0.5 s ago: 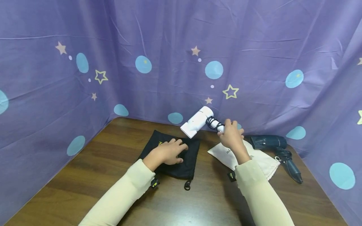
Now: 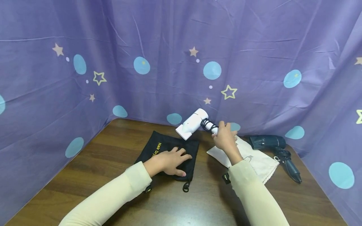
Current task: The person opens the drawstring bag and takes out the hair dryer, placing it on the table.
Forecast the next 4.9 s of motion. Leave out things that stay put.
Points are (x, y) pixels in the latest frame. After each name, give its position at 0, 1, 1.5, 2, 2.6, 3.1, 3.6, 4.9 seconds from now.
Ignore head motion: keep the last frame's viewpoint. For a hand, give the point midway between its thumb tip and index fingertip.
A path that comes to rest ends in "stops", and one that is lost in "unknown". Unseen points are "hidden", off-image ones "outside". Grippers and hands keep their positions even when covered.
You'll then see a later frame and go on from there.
black drawstring bag: (168, 156) (158, 159) stops
white hair dryer with black cord: (196, 122) (189, 128) (188, 130) stops
left hand: (185, 166) (164, 178) (162, 177) (163, 177) (163, 178) (163, 178) (163, 177) (184, 154)
right hand: (212, 131) (200, 137) (199, 140) (199, 141) (198, 141) (199, 142) (199, 140) (200, 145)

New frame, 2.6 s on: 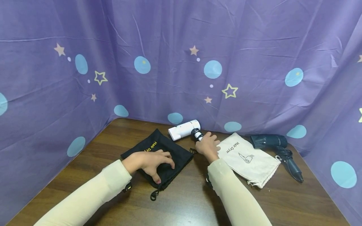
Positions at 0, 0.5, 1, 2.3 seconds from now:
left hand: (164, 177) (163, 177) (164, 177) (184, 154)

